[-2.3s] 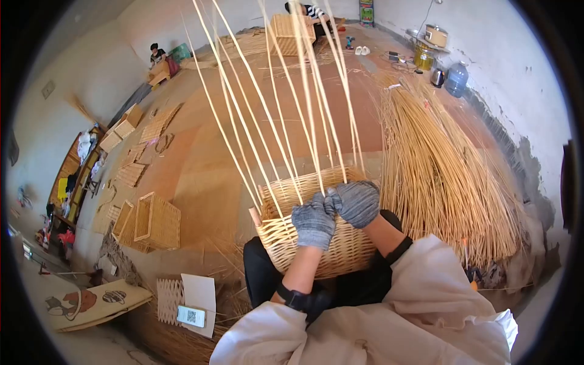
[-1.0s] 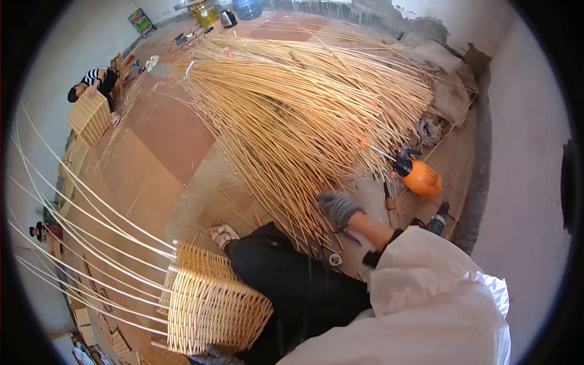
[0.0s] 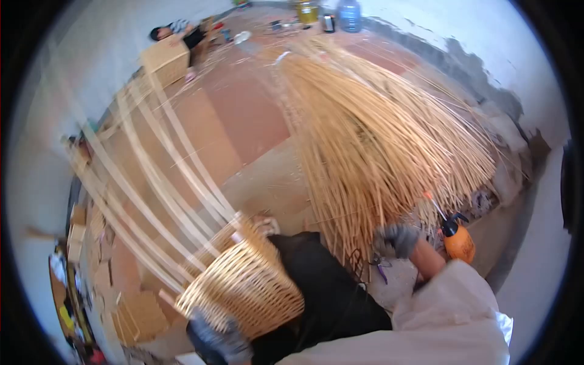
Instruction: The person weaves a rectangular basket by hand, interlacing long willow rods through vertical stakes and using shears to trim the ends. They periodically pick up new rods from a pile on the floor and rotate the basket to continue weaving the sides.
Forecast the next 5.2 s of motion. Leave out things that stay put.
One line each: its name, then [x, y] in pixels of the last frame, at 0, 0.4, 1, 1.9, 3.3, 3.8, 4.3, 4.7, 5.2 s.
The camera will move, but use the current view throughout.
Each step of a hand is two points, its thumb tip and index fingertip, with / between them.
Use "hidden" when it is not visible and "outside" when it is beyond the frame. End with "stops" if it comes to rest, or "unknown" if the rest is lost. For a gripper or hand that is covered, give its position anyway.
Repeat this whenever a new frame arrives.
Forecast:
rectangular wicker basket with upright stakes: [241, 283] [208, 329] [201, 318] [208, 303] [216, 293] [217, 302] [218, 294] [218, 293] [209, 305]
long willow rod: [351, 169] outside [229, 318] [174, 291] [177, 288] [174, 292] [168, 278] [164, 275] [187, 280]
left hand: [244, 315]/[208, 304] outside [154, 348]/[155, 347] [129, 279]/[123, 273] [162, 279]/[159, 275] [172, 292]/[174, 287] [172, 290]/[174, 281] [170, 287]/[172, 281] [173, 299]/[175, 288]
right hand: [376, 235]/[378, 242] [294, 337]/[277, 340] [223, 309]/[226, 306] [198, 302]/[186, 281] [173, 302]/[178, 295] [155, 291]/[157, 285] [152, 294]/[152, 278] [144, 294]/[150, 262] [181, 268]/[181, 271]

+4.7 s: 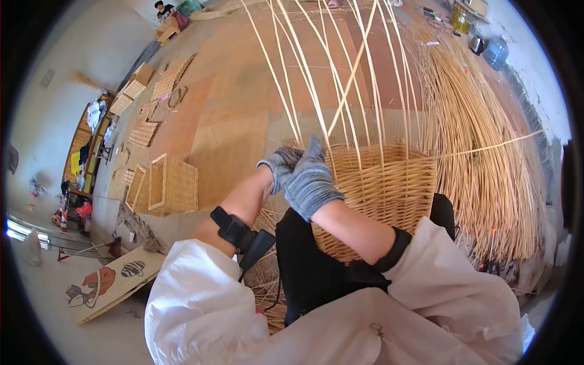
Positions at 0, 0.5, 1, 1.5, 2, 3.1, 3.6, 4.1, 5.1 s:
rectangular wicker basket with upright stakes: [372, 201] [366, 208] [371, 198] [352, 201] [362, 202] [370, 211] [375, 206] [372, 212] [372, 207]
long willow rod: [319, 151] [370, 170] [293, 202] [279, 173] [300, 150] [378, 166] [374, 155] [397, 138] [403, 129]
left hand: [313, 167]/[312, 162] [317, 182]/[318, 172] [309, 207]/[302, 193] [290, 175]/[297, 173] [324, 180]/[298, 163] [308, 166]/[296, 183] [348, 173]/[339, 174] [346, 172]/[334, 171] [389, 158]/[376, 158]
right hand: [277, 158]/[315, 128] [386, 154]/[374, 157] [239, 222]/[247, 220] [235, 114]/[238, 116] [282, 78]/[285, 84] [373, 158]/[367, 182] [374, 131]/[369, 115] [407, 111]/[406, 105] [398, 80]/[393, 55]

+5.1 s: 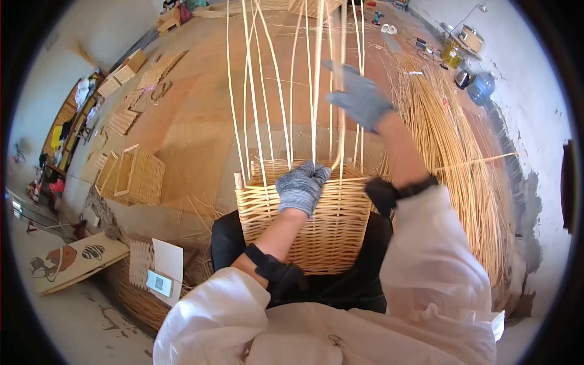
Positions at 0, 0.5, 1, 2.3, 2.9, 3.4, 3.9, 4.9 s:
rectangular wicker basket with upright stakes: [306, 217] [306, 221] [308, 211] [304, 221] [316, 208] [296, 211] [322, 217] [304, 228]
long willow rod: [341, 146] [412, 154] [406, 175] [411, 180] [423, 192] [412, 171] [360, 221] [314, 152]
left hand: [327, 173]/[316, 172] [349, 176]/[345, 149] [352, 184]/[344, 174] [289, 172]/[284, 154] [334, 207]/[327, 190] [366, 192]/[353, 165] [314, 186]/[298, 166] [287, 193]/[280, 187]
right hand: [341, 98]/[340, 74] [420, 142]/[415, 136] [389, 170]/[385, 169] [335, 191]/[345, 178] [343, 203]/[354, 190] [385, 213]/[382, 210] [364, 199]/[361, 181] [256, 192]/[255, 188]

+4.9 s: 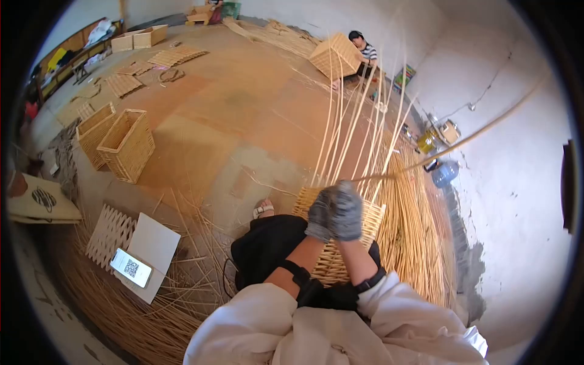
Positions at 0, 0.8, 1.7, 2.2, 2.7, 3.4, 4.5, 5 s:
rectangular wicker basket with upright stakes: [341, 233] [339, 215] [344, 228] [334, 230] [356, 235] [336, 228] [343, 234] [346, 233]
long willow rod: [392, 173] [334, 163] [377, 201] [377, 204] [398, 209] [386, 225] [360, 162] [365, 189]
left hand: [336, 203]/[329, 197] [329, 194]/[321, 181] [360, 212]/[355, 188] [368, 209]/[365, 195] [349, 214]/[317, 174] [350, 207]/[344, 187] [336, 189]/[330, 191] [337, 190]/[331, 190]
right hand: [334, 191]/[330, 188] [321, 132]/[321, 137] [402, 190]/[396, 185] [396, 203]/[390, 197] [390, 210]/[390, 209] [361, 206]/[356, 201] [355, 126]/[354, 117] [394, 167]/[392, 159]

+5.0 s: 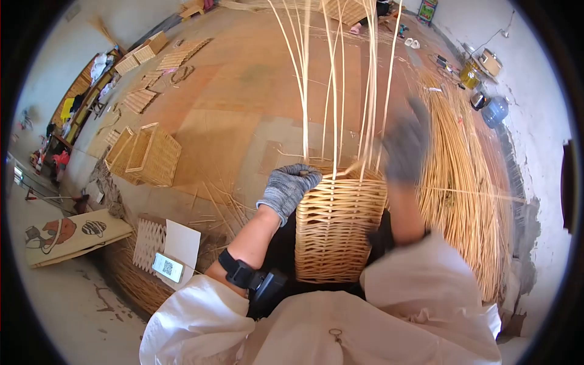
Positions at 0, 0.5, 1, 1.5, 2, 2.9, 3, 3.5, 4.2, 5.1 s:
rectangular wicker basket with upright stakes: [338, 224] [333, 228] [334, 227] [329, 223] [329, 200] [334, 207] [332, 204] [333, 201] [347, 195] [336, 203]
long willow rod: [360, 164] [409, 185] [400, 174] [397, 172] [369, 163] [328, 152] [326, 144] [354, 144] [399, 161] [295, 159]
left hand: [321, 173]/[317, 172] [337, 164]/[328, 163] [362, 175]/[350, 174] [382, 191]/[365, 161] [281, 161]/[266, 141] [303, 173]/[291, 155] [311, 172]/[294, 153] [351, 172]/[333, 147] [393, 194]/[387, 158] [301, 171]/[291, 153]
right hand: [394, 129]/[389, 117] [426, 192]/[411, 188] [411, 169]/[410, 170] [426, 204]/[421, 193] [376, 206]/[391, 183] [339, 144]/[337, 143] [325, 126]/[324, 121] [356, 127]/[354, 116] [414, 155]/[409, 152] [329, 176]/[334, 157]

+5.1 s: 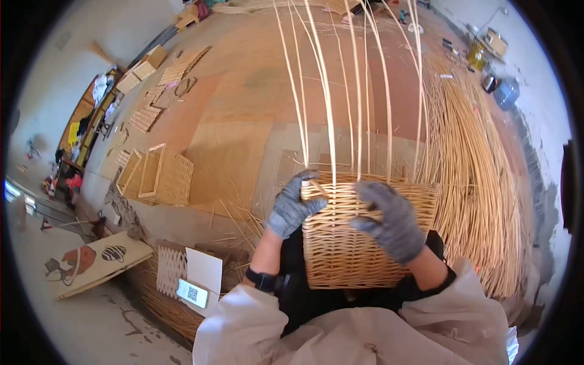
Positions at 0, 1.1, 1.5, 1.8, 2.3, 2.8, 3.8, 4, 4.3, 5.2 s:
rectangular wicker basket with upright stakes: [365, 233] [351, 223] [354, 223] [357, 227] [364, 234] [359, 230] [365, 229] [389, 232] [403, 228] [399, 225]
long willow rod: [318, 187] [329, 186] [329, 190] [338, 183] [341, 183] [347, 181] hidden hidden hidden hidden
left hand: [326, 201]/[313, 179] [325, 206]/[310, 189] [323, 202]/[311, 188] [322, 179]/[316, 167] [338, 187]/[328, 185] [337, 186]/[325, 186] [349, 196]/[336, 170] [379, 208]/[361, 189] [396, 210]/[374, 194] [411, 223]/[397, 193]
right hand: [360, 215]/[364, 192] [355, 175]/[346, 172] [356, 186]/[350, 184] [351, 186]/[345, 181] [352, 179]/[350, 175] [348, 155]/[350, 156] [452, 227]/[454, 218] [459, 277]/[458, 273] [430, 295]/[430, 293] [428, 213]/[427, 205]

